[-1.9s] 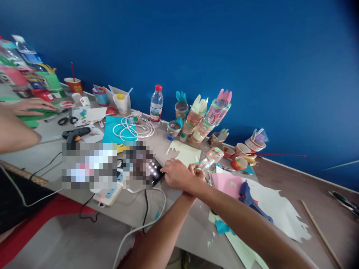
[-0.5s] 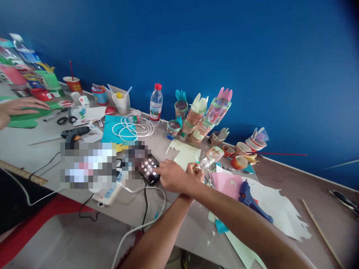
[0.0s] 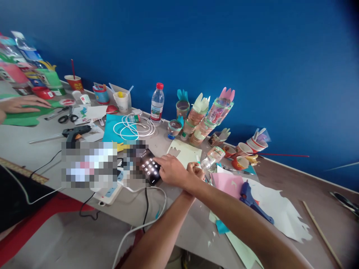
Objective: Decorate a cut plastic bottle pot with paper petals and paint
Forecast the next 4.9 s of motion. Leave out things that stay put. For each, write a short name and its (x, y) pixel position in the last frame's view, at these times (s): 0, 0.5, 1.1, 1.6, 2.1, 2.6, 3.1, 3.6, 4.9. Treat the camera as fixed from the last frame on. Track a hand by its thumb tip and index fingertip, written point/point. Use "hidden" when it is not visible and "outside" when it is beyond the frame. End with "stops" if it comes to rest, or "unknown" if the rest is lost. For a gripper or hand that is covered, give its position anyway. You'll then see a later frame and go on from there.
small paper petal piece: (198, 164) (198, 165) (198, 164) (199, 163) (200, 161) (209, 166) (213, 169) (216, 171) (213, 173)
right hand: (162, 168)/(154, 161) (158, 171)/(148, 163) (154, 174)/(143, 167) (165, 173)/(158, 171) (205, 162)/(197, 154) (222, 172)/(216, 169) (218, 174)/(212, 172) (220, 175)/(218, 176) (216, 176)/(213, 179)

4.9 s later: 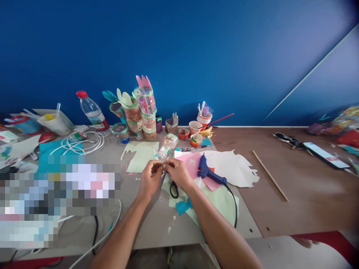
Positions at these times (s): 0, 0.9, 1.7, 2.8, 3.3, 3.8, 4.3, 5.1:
black-handled scissors: (173, 185) (173, 185) (174, 182) (181, 182) (166, 178) (174, 176) (170, 177) (168, 178)
left hand: (162, 167)/(161, 166) (161, 164)/(158, 163) (156, 164)/(154, 165) (159, 165)/(156, 166) (161, 165)/(158, 165) (163, 167)/(159, 167) (160, 166)/(155, 163) (161, 167)/(155, 162)
right hand: (164, 166)/(163, 170) (166, 165)/(162, 165) (177, 185)/(180, 181) (184, 187)/(180, 182) (166, 185)/(162, 178) (178, 185)/(172, 174) (172, 189)/(168, 177) (172, 188)/(165, 177)

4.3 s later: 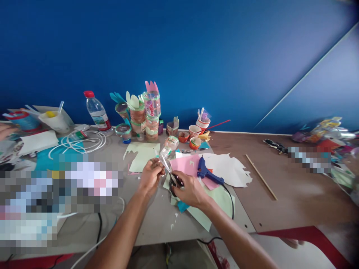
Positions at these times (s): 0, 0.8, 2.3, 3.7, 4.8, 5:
black-handled scissors: (172, 176) (171, 176) (173, 178) (178, 185) stops
right hand: (175, 187)/(171, 176) (174, 186)/(168, 176) (177, 185)/(171, 180) (172, 168)/(168, 171) unknown

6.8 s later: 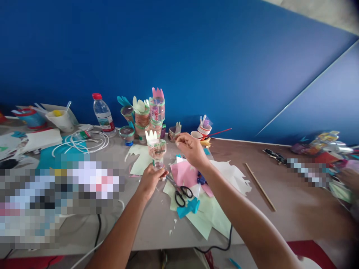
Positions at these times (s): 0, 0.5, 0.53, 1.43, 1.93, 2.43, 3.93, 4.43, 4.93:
cut clear bottle pot with pale petals: (158, 152) (155, 150) (155, 150) (156, 150) (164, 153) (163, 153) (172, 155) (166, 152) (168, 154)
blue hot glue gun: (201, 179) (201, 179) (201, 179) (201, 179) (207, 179) (225, 167) (240, 167) (214, 176) (198, 173)
pink paper sheet: (185, 173) (185, 173) (185, 173) (185, 173) (185, 173) (205, 165) (181, 176) stops
left hand: (165, 168)/(162, 168) (164, 166)/(162, 165) (164, 166)/(162, 165) (166, 166)/(163, 166) (170, 170)/(168, 168) (170, 170)/(167, 169) (176, 174)/(177, 170) (171, 170)/(171, 168) (173, 171)/(173, 172)
right hand: (178, 146)/(176, 147) (175, 177)/(172, 180) (174, 179)/(171, 182) (189, 182)/(188, 188) (209, 184)/(209, 176) (223, 178)/(216, 171) (231, 178)/(230, 175) (204, 187)/(198, 180) (188, 183)/(186, 179)

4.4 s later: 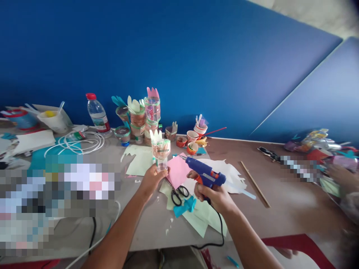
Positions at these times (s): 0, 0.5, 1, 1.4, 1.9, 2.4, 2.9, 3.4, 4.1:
blue hot glue gun: (204, 172) (190, 170) (189, 168) (187, 168) (188, 168) (186, 167) (186, 167) (185, 168) (194, 167)
right hand: (198, 184)/(193, 179) (183, 181)/(182, 177) (181, 178)/(181, 177) (179, 178)/(181, 179) (180, 179)/(183, 180) (179, 177)/(184, 180) (180, 176)/(183, 178) (180, 176)/(184, 178) (186, 176)/(187, 179)

